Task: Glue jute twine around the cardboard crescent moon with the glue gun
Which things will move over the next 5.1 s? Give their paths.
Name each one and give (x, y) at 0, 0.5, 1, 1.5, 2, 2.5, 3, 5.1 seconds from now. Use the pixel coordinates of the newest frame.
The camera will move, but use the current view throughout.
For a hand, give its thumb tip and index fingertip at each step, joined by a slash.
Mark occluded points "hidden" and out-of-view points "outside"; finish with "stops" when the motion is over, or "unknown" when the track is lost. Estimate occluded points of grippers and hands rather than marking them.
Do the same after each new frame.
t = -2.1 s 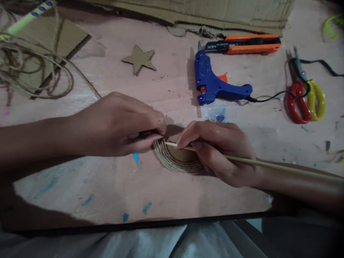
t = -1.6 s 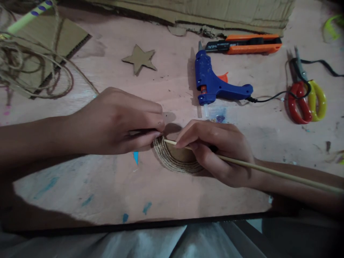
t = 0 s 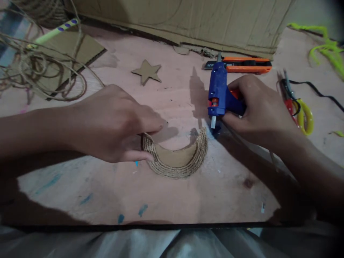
cardboard crescent moon: (175, 161) (172, 166) (159, 166) (159, 166) (158, 165) (158, 166) (158, 165) (171, 178)
blue glue gun: (221, 95) (242, 90) (275, 83) (216, 163) (208, 159) (207, 160) (208, 159) (201, 104)
wooden stick: (270, 152) (269, 147) (267, 141) (264, 134) (261, 137) (260, 139) (260, 139) hidden
jute twine strand: (146, 136) (160, 134) (161, 133) (160, 132) (161, 133) (160, 133) (160, 133) (155, 146)
left hand: (159, 149)/(144, 136) (160, 138)/(160, 129) (157, 132)/(160, 132) (157, 134)/(153, 135) (161, 134)/(150, 134) (163, 133)/(151, 134) (162, 134)/(151, 134) (158, 151)/(157, 147)

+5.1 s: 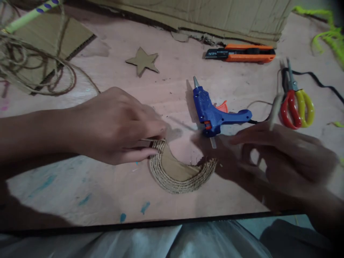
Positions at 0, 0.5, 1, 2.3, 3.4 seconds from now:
wooden stick: hidden (270, 119) hidden (237, 177) (260, 139)
jute twine strand: (155, 142) (157, 143) (158, 145) (159, 144) (160, 135)

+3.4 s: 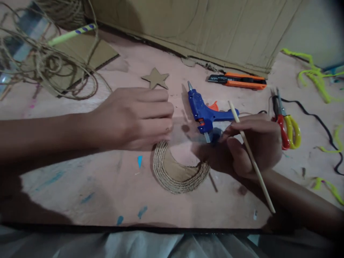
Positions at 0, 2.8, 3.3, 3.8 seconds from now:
cardboard crescent moon: (175, 176) outside (187, 77) (192, 78)
wooden stick: (250, 156) (261, 152) (273, 159) (273, 159)
jute twine strand: (162, 143) (181, 141) (175, 144) (178, 139)
left hand: (172, 139)/(159, 134) (324, 47)/(262, 67) (165, 87)/(148, 97) (164, 96)/(145, 104)
right hand: (221, 143)/(227, 125) (254, 124)/(250, 127) (229, 154)/(221, 158) (176, 145)/(170, 133)

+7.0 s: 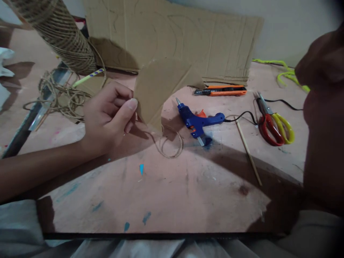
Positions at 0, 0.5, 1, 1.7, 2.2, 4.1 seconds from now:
cardboard crescent moon: (160, 83) (162, 84) (170, 102) (169, 99) (174, 107) (159, 81)
left hand: (145, 101)/(131, 110) (147, 106)/(135, 113) (147, 123)/(140, 130) (148, 122)/(141, 127) unknown

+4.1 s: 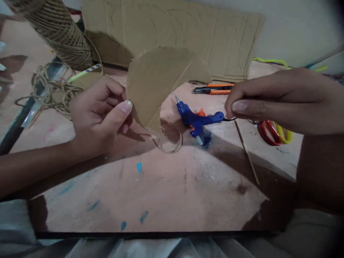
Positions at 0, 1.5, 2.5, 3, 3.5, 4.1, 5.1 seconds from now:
cardboard crescent moon: (157, 77) (143, 49) (144, 73) (145, 74) (143, 75) (145, 76) (145, 82)
blue glue gun: (195, 120) (195, 120) (206, 97) (204, 103) stops
left hand: (135, 103)/(128, 108) (113, 81)/(114, 83) (112, 83)/(113, 84) (112, 82)/(113, 84) (114, 76)/(112, 83) (114, 81)/(113, 85) (114, 72)/(113, 83)
right hand: (221, 115)/(227, 114) (218, 81)/(216, 84) (222, 101)/(211, 97) (217, 99)/(211, 98) (176, 116)/(171, 119) (186, 104)/(187, 109) (188, 109)/(186, 111)

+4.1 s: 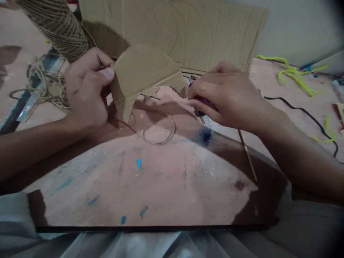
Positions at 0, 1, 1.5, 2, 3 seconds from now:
cardboard crescent moon: (145, 70) (145, 76) (149, 84) (162, 125) (174, 137)
left hand: (113, 74)/(113, 78) (114, 65)/(112, 76) (124, 68)/(119, 86) (152, 106)/(144, 114) (169, 107)/(144, 112)

